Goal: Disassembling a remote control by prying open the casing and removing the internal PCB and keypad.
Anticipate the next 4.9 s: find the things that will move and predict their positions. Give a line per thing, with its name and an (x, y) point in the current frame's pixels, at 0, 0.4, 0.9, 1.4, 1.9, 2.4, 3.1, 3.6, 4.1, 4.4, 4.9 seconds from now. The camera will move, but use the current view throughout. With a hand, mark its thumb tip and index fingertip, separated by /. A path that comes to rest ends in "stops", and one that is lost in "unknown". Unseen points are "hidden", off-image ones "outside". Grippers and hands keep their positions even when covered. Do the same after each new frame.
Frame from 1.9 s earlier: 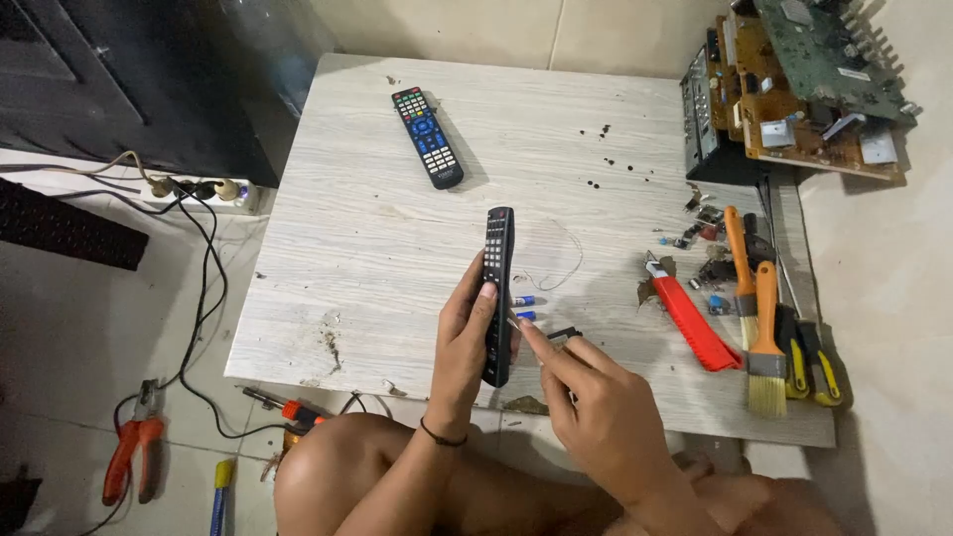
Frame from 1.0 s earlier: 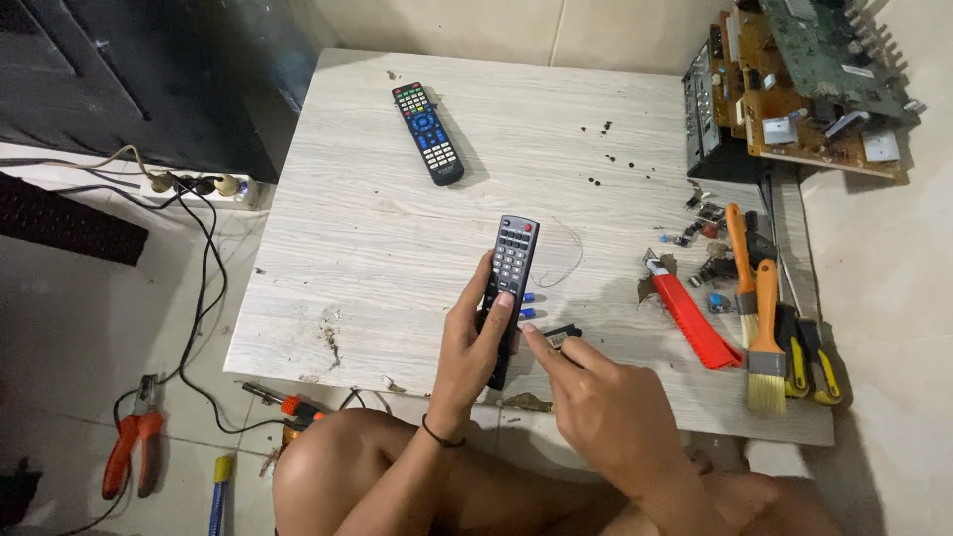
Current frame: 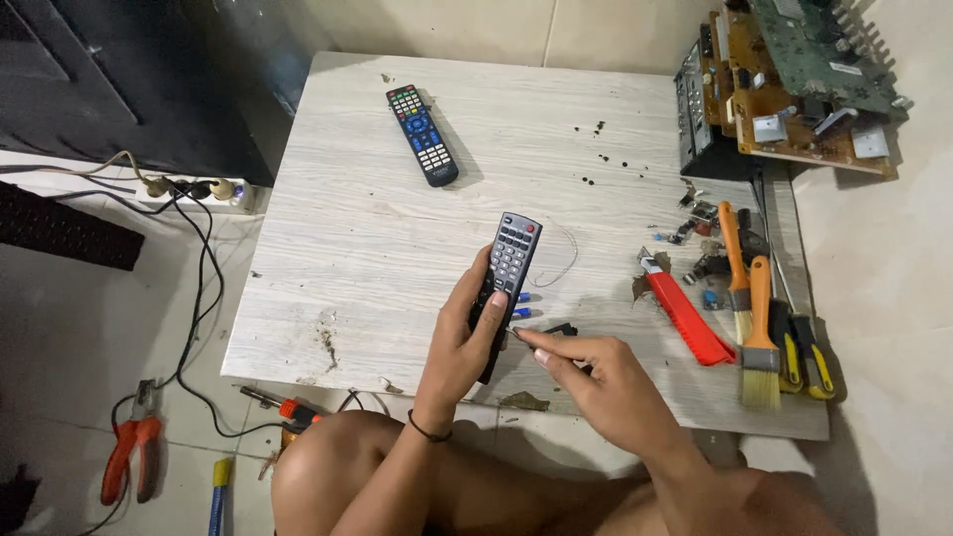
black remote front casing with grey keypad: (500, 296) (492, 293) (485, 291) (487, 292) (486, 293) (486, 294) (481, 291) (459, 278) (434, 287) (418, 292) (411, 298)
small green-handled screwdriver: (558, 356) (545, 357) (537, 359) (529, 367) (545, 369) (545, 371) (545, 372) (529, 372) (512, 368) (502, 373) (501, 374)
left hand: (503, 297)/(492, 248) (497, 291)/(483, 248) (488, 287)/(476, 244) (494, 289)/(477, 246) (494, 293)/(475, 248) (495, 295)/(478, 248) (511, 304)/(474, 241) (482, 289)/(439, 234) (445, 273)/(438, 256) (424, 275)/(425, 268) (416, 278)/(415, 276)
right hand: (541, 363)/(518, 335) (549, 379)/(514, 340) (546, 374)/(512, 333) (539, 390)/(513, 348) (529, 380)/(509, 353) (532, 383)/(505, 356) (526, 381)/(509, 358) (534, 391)/(499, 347) (522, 390)/(491, 346) (512, 389)/(482, 349) (509, 393)/(478, 347)

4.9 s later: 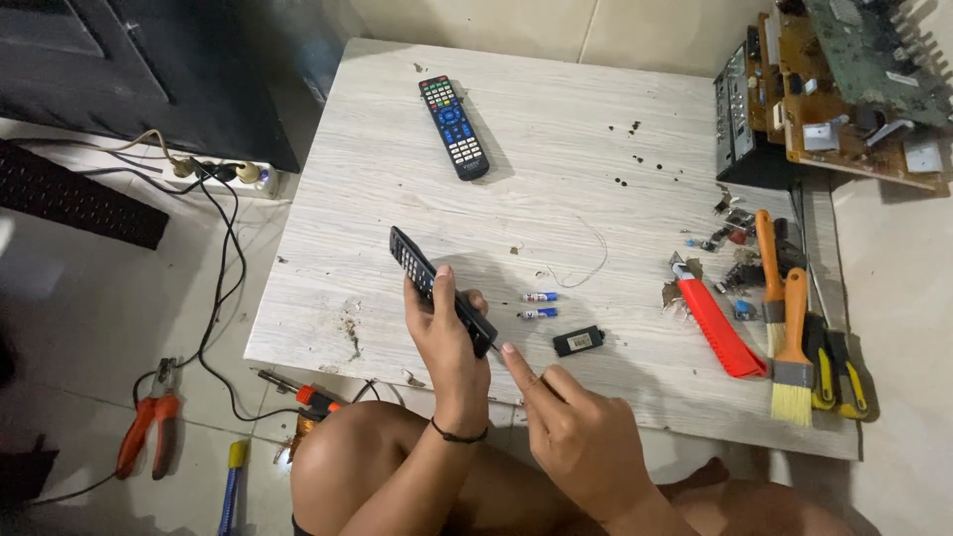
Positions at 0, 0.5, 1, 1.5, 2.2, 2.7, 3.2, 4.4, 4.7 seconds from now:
black remote front casing with grey keypad: (439, 292) (442, 295) (437, 296) (435, 294) (442, 290) (469, 270) (472, 273) (449, 288) (454, 284)
black remote back casing: hidden hidden hidden hidden hidden (474, 265) (475, 265) (446, 286) (451, 284)
small green-handled screwdriver: (529, 374) (519, 380) (530, 372) (532, 372) (548, 383) (565, 353) (572, 348) (546, 383) (547, 391)
left hand: (446, 272)/(444, 270) (450, 278)/(444, 271) (444, 276)/(433, 267) (447, 277)/(432, 263) (447, 275)/(438, 258) (470, 265)/(476, 247) (475, 272)/(455, 226) (458, 276)/(429, 237) (458, 269)/(432, 226)
right hand: (535, 393)/(507, 345) (523, 402)/(505, 355) (535, 392)/(508, 343) (531, 393)/(505, 345) (517, 379)/(503, 353) (563, 359)/(548, 319) (574, 361)/(561, 323) (541, 397)/(522, 374) (553, 411)/(528, 373)

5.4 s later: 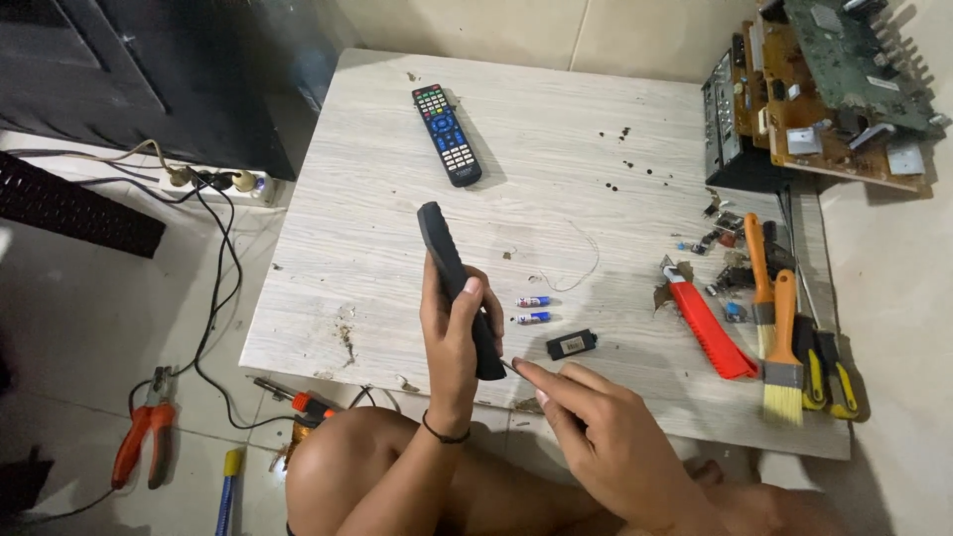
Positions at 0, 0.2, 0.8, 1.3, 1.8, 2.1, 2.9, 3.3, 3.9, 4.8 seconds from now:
black remote front casing with grey keypad: (465, 290) (481, 292) (499, 298) (526, 304) (553, 290) (559, 284) (577, 278) (588, 289) (593, 295) (593, 295)
black remote back casing: (460, 292) (477, 294) (490, 300) (508, 308) (505, 311) (495, 307) (488, 302) (494, 307) (483, 297) (505, 308)
green and brown remote circuit board: hidden hidden hidden hidden (516, 305) (503, 303) (490, 299) (495, 304) (486, 294) (540, 300)
small green-handled screwdriver: (539, 384) (545, 382) (571, 385) (583, 357) (599, 351) (623, 328) (628, 332) (649, 333) (649, 326) (589, 347)
left hand: (476, 284)/(472, 258) (497, 295)/(458, 236) (508, 303)/(476, 243) (519, 300)/(525, 263) (496, 288)/(529, 302) (479, 280)/(512, 256) (489, 279)/(507, 258) (480, 283)/(513, 254) (453, 274)/(500, 247) (502, 283)/(500, 267)
right hand: (549, 411)/(513, 365) (552, 407)/(522, 358) (554, 387)/(534, 348) (541, 365)/(550, 339) (582, 341)/(586, 325) (596, 329)/(601, 308) (603, 329)/(594, 321) (623, 334)/(625, 320) (628, 330)/(635, 325) (554, 341)/(541, 338)

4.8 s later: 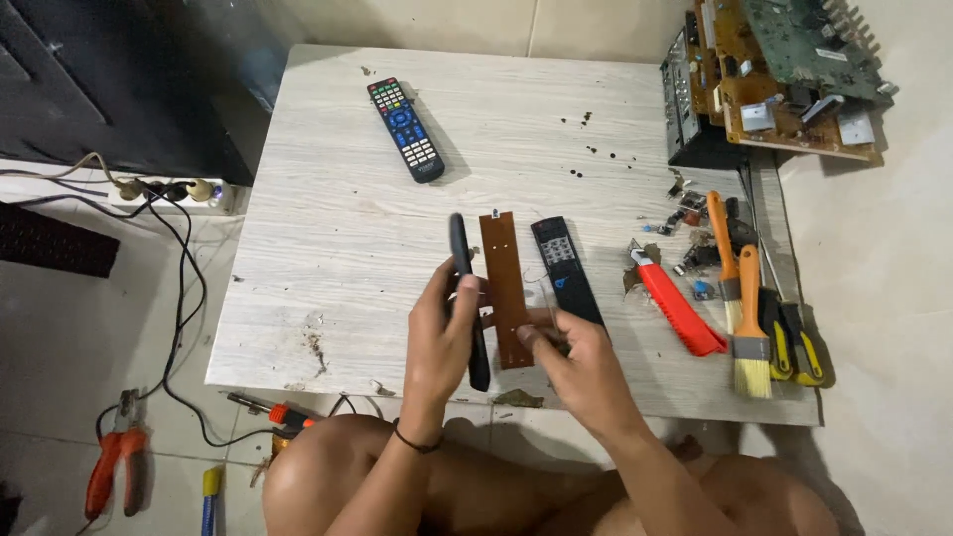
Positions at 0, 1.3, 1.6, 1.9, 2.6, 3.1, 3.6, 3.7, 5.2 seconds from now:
black remote back casing: (469, 302) (376, 284) (392, 278) (436, 280) (437, 279) (437, 281) (417, 274) stops
green and brown remote circuit board: (506, 290) (573, 288) (573, 288) (573, 288) (591, 273) (583, 267) (514, 318) (508, 322) (508, 311)
small green-handled screwdriver: (557, 333) (618, 296) (621, 289) (636, 295) (638, 304) (628, 306) (582, 340) (580, 342) (589, 339)
left hand: (464, 277)/(463, 261) (372, 264)/(382, 243) (405, 281)/(400, 255) (445, 286)/(441, 262) (450, 286)/(417, 254) (447, 287)/(409, 245) (485, 299)/(478, 277) (482, 295)/(480, 297) (467, 280)/(473, 281)
right hand: (522, 331)/(509, 329) (590, 298)/(598, 295) (624, 296)/(602, 276) (593, 310)/(611, 294) (602, 308)/(606, 307) (588, 308)/(600, 315) (542, 361)/(548, 356) (539, 366)/(548, 364) (543, 342)/(544, 311)

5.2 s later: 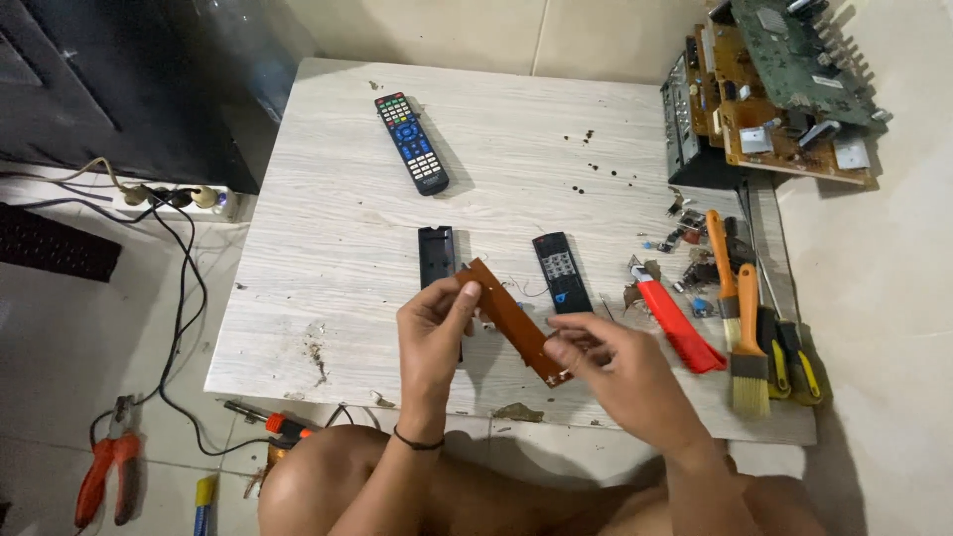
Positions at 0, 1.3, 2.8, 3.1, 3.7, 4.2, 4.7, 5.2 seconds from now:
green and brown remote circuit board: (514, 322) (592, 285) (568, 293) (569, 306) stops
remote front casing with blue and coloured buttons: (411, 143) (411, 143) (449, 268) (454, 270) (461, 279) (464, 289) (461, 282) (479, 281)
black remote back casing with green circuit board: hidden hidden (449, 268) (454, 270) (464, 279) (475, 287) hidden hidden
small green-handled screwdriver: (593, 351) (621, 312) hidden (635, 353) (648, 329) (577, 358) (597, 353) (590, 346)
left hand: (474, 290)/(480, 291) (425, 290)/(407, 269) (468, 334)/(474, 246) (460, 302)/(478, 264) (491, 322)/(470, 257) (493, 329)/(473, 273) (495, 323)/(472, 268) (513, 334)/(481, 262)
right hand: (548, 353)/(549, 323) (615, 323)/(612, 325) (576, 328)/(596, 299) (647, 354)/(659, 341) (644, 349)/(661, 326) (594, 385)/(559, 347) (602, 385)/(567, 334) (607, 377)/(564, 327)

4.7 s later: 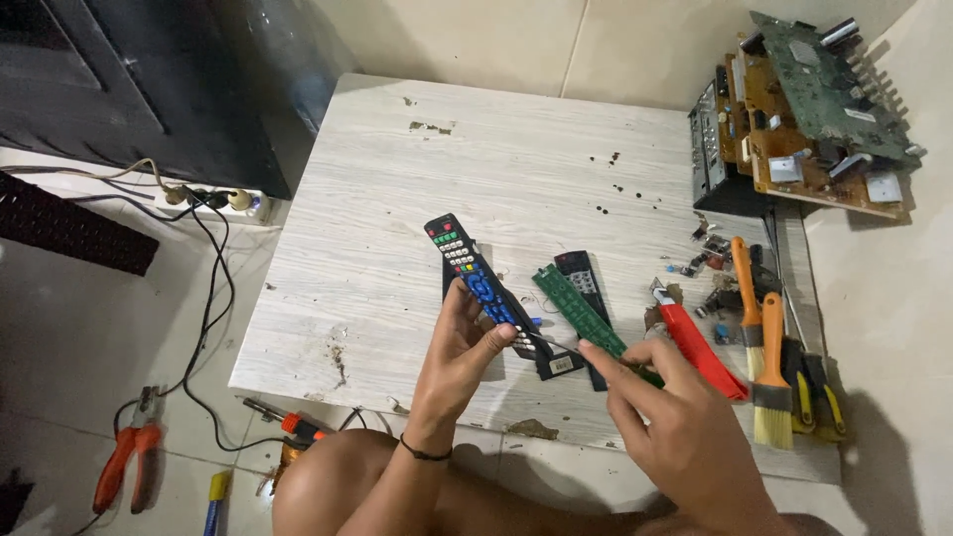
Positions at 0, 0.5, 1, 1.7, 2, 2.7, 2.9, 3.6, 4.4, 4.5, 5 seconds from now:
remote front casing with blue and coloured buttons: (482, 289) (500, 288) (503, 289) (516, 297) (520, 299) (552, 315) (547, 310) (518, 294) (453, 273) (415, 269) (375, 284)
black remote back casing with green circuit board: hidden hidden hidden hidden hidden hidden hidden (544, 311) (550, 276) (549, 276) (540, 283)
small green-handled screwdriver: (614, 365) (606, 358) (599, 371) (604, 347) (606, 360) (627, 364) (615, 347) (583, 359) (605, 333) (605, 334) (602, 343)
left hand: (514, 330)/(494, 276) (531, 342)/(502, 270) (531, 346)/(496, 264) (539, 357)/(501, 280) (540, 366)/(504, 283) (548, 386)/(539, 289) (544, 382)/(530, 287) (525, 338)/(520, 293) (457, 297)/(468, 268) (430, 292)/(422, 264) (385, 302)/(362, 277)
right hand: (617, 397)/(584, 344) (622, 389)/(581, 337) (585, 377)/(566, 350) (611, 378)/(578, 328) (593, 370)/(578, 334) (599, 354)/(585, 326) (607, 365)/(579, 314) (556, 370)/(557, 342) (587, 346)/(572, 337) stops

